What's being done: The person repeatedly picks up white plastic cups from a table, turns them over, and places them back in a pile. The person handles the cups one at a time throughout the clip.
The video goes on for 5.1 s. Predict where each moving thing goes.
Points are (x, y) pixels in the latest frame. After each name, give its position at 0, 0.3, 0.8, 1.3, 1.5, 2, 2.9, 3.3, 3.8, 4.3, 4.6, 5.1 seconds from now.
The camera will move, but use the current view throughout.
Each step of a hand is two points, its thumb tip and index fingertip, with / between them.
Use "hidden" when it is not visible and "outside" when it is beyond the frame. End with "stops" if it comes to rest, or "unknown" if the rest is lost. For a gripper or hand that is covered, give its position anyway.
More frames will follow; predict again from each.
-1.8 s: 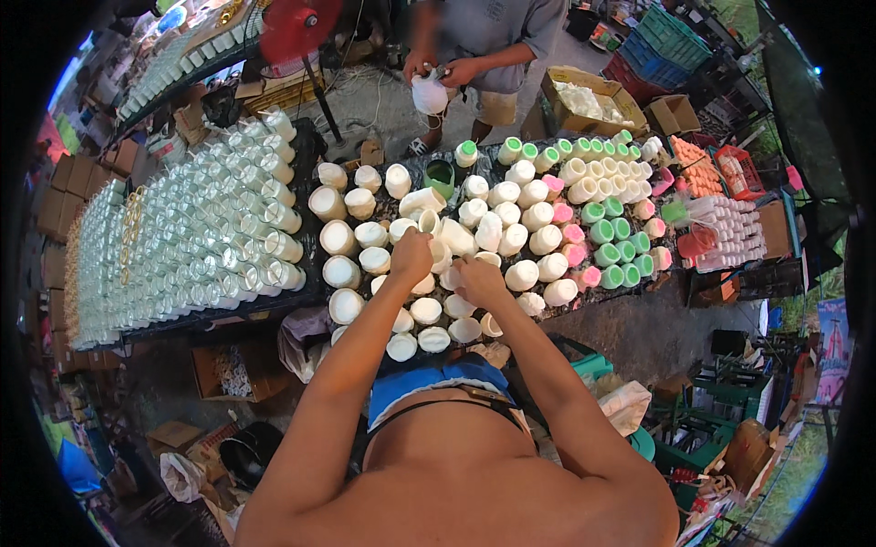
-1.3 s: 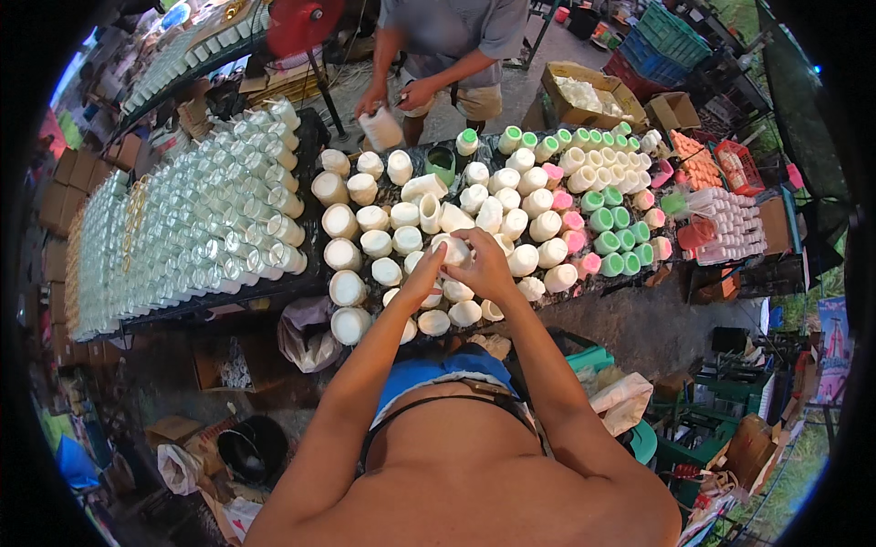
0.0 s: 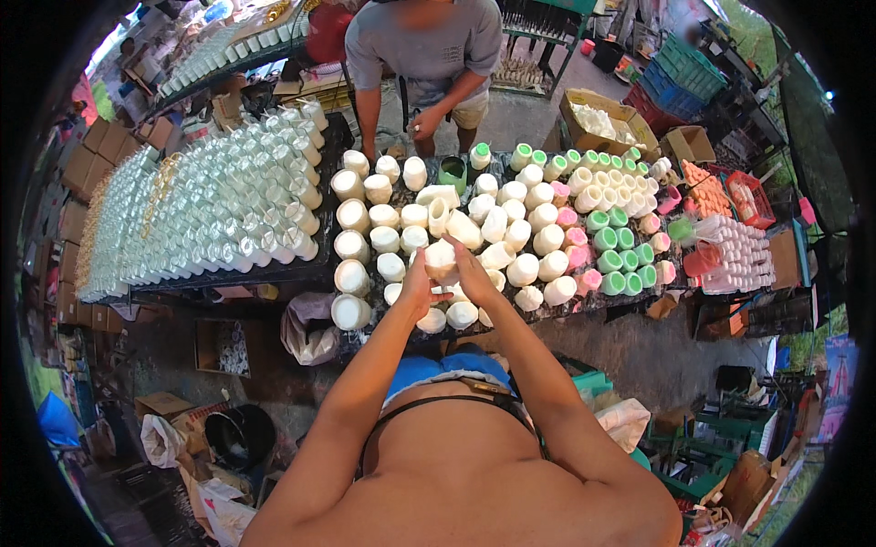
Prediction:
white flexible cup mold: (441, 260) (442, 257) (440, 253) (441, 255) (449, 254) (448, 251) (446, 266) (446, 266) (451, 240) (445, 228) (437, 237) (389, 242)
white molded candle: hidden hidden hidden hidden hidden hidden hidden hidden hidden hidden (454, 258) (497, 231)
left hand: (419, 248)/(440, 253) (422, 245)/(438, 249) (419, 240)/(432, 240) (415, 238)/(424, 244) (423, 240)/(433, 246) (437, 241)/(449, 240) (431, 239)/(449, 247) (447, 235)/(459, 247) (435, 225)/(441, 216) (427, 203)/(436, 208) (436, 207)/(445, 217) (372, 226)/(391, 223)
right hand: (460, 242)/(443, 236) (458, 241)/(444, 239) (460, 242)/(448, 232) (466, 245)/(451, 255) (472, 245)/(462, 253) (472, 235)/(469, 237) (477, 236)/(464, 241) (469, 236)/(451, 240) (478, 218)/(466, 229) (436, 239)/(455, 230) (452, 256)/(444, 245) (491, 242)/(509, 225)

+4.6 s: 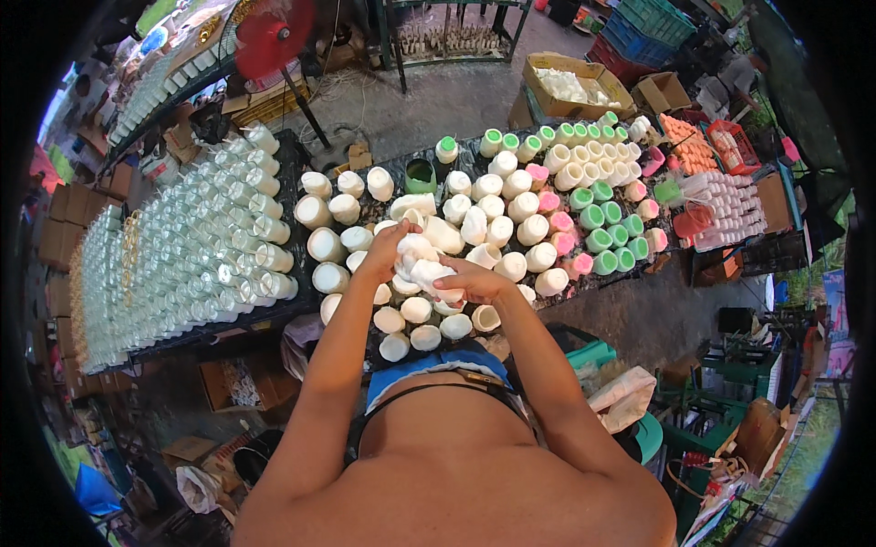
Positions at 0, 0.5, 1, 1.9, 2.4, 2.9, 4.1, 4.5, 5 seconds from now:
white flexible cup mold: (415, 254) (367, 267) (409, 275) (439, 271) (459, 281) (448, 285) hidden hidden hidden
white flexible cup mold: (450, 304) (450, 304) (450, 304) (450, 304) (450, 304) (450, 304) (445, 276) (431, 260) (433, 258)
white molded candle: (437, 280) (477, 233) (441, 218) stops
left hand: (409, 224)/(419, 232) (346, 255)/(365, 246) (384, 268)/(405, 259) (431, 271)/(426, 262) (427, 278)/(421, 261) (423, 252)/(426, 248) (431, 262)/(448, 269) (408, 248)/(436, 246) (408, 242)/(430, 247)
right hand: (434, 283)/(425, 264) (472, 247)/(489, 223) (437, 224)/(453, 217) (450, 277)/(455, 269) (468, 278)/(473, 270) (453, 274)/(456, 263) (432, 290)/(446, 265) (444, 246)/(441, 231) (457, 248)/(443, 233)

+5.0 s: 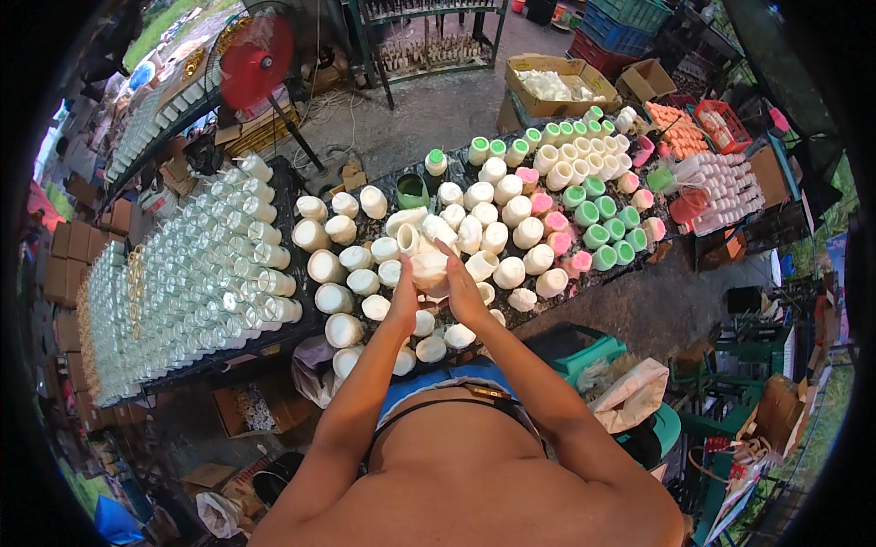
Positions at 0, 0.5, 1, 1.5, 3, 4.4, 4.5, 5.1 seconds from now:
white flexible cup mold: (430, 269) (434, 266) (435, 268) (444, 274) (456, 305) (423, 242) (425, 241) (448, 241)
left hand: (404, 256)/(427, 259) (411, 257)/(428, 245) (402, 254)/(420, 249) (411, 264)/(426, 262) (433, 276)/(458, 277) (404, 239)/(414, 224) (405, 238)/(413, 225) (420, 232)/(429, 217)
right hand: (452, 258)/(438, 244) (455, 250)/(439, 233) (462, 254)/(445, 253) (471, 262)/(457, 271) (487, 263)/(469, 278) (452, 230)/(437, 224) (453, 230)/(437, 226) (465, 239)/(448, 228)

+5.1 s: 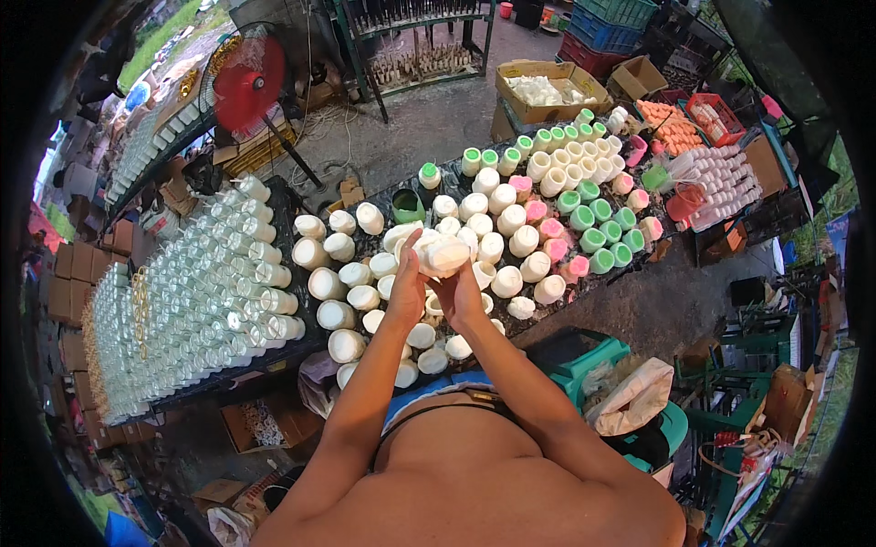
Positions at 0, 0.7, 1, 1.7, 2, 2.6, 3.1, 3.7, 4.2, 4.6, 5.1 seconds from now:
white flexible cup mold: (442, 254) (440, 274) (435, 279) (421, 274) (435, 274) (406, 295) (424, 298) (445, 300) (444, 317) (452, 321) (456, 310)
white molded candle: hidden hidden hidden (440, 299) (446, 309) (438, 261) (444, 276) stops
left hand: (414, 247)/(423, 232) (404, 253)/(422, 248) (409, 253)/(427, 247) (407, 258)/(411, 254) (432, 278)/(428, 262) (390, 291)/(403, 283) (410, 300)/(420, 294) (437, 311)/(435, 298) (444, 319)/(441, 312) (448, 318)/(445, 309) (454, 312)/(447, 297)
right hand: (460, 252)/(442, 241) (475, 250)/(456, 253) (467, 248)/(451, 247) (440, 265)/(418, 285) (431, 304)/(429, 291) (442, 280)/(446, 251) (442, 284)/(444, 286) (453, 305)/(461, 294) (452, 323)/(456, 314) (456, 325)/(468, 324) (472, 314)/(476, 308)

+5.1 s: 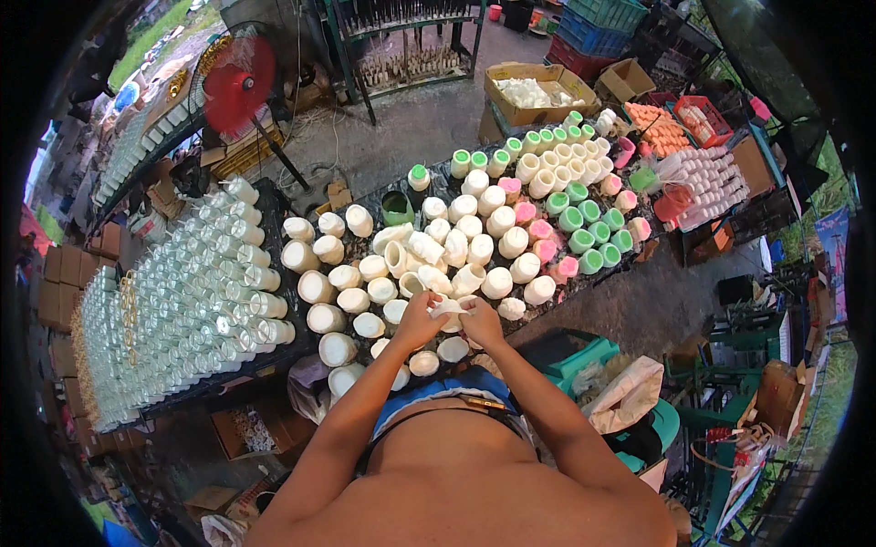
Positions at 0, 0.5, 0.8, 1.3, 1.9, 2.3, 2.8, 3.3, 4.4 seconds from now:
white flexible cup mold: (453, 349) (453, 349) (449, 348) (443, 320) (420, 264) (422, 262) (422, 263) (420, 265) (433, 280)
left hand: (444, 314)/(437, 300) (425, 320)/(428, 308) (424, 319)/(427, 308) (427, 300)/(429, 292) (396, 257)/(413, 248) (394, 250)/(417, 245) (404, 253)/(414, 252) (388, 252)/(404, 247) (415, 263)/(433, 259)
right hand: (462, 316)/(466, 310) (450, 327)/(457, 320) (454, 358)/(461, 331) (441, 337)/(450, 305) (427, 260)/(423, 235) (445, 257)/(431, 237) (438, 252)/(423, 245) (451, 254)/(433, 253) (470, 259)/(454, 258)

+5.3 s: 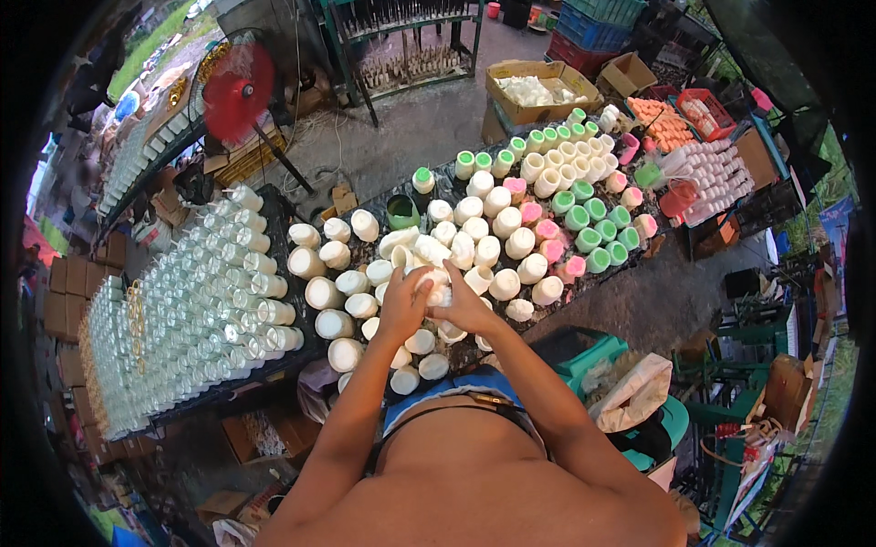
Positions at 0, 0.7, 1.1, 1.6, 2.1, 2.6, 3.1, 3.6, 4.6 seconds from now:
white flexible cup mold: (433, 283) (380, 299) (388, 304) (420, 318) (416, 287) (412, 275) (409, 287) (423, 288) (433, 357)
white molded candle: (439, 294) (468, 349) (457, 351) (456, 351) (456, 351) (456, 351) (456, 351) (456, 351) hidden
left hand: (432, 285)/(429, 270) (354, 290)/(374, 283) (364, 305)/(384, 295) (401, 313)/(416, 303) (404, 289)/(398, 278) (407, 281)/(405, 282) (408, 288)/(407, 286) (425, 289)/(425, 283) (427, 342)/(433, 335)
right hand: (424, 313)/(446, 262) (463, 362)/(471, 336) (463, 364)/(459, 347) (439, 311)/(434, 324) (419, 298)/(431, 297) (420, 284)/(426, 276) (423, 291)/(423, 275) (439, 292)/(434, 274) (464, 361)/(462, 346)

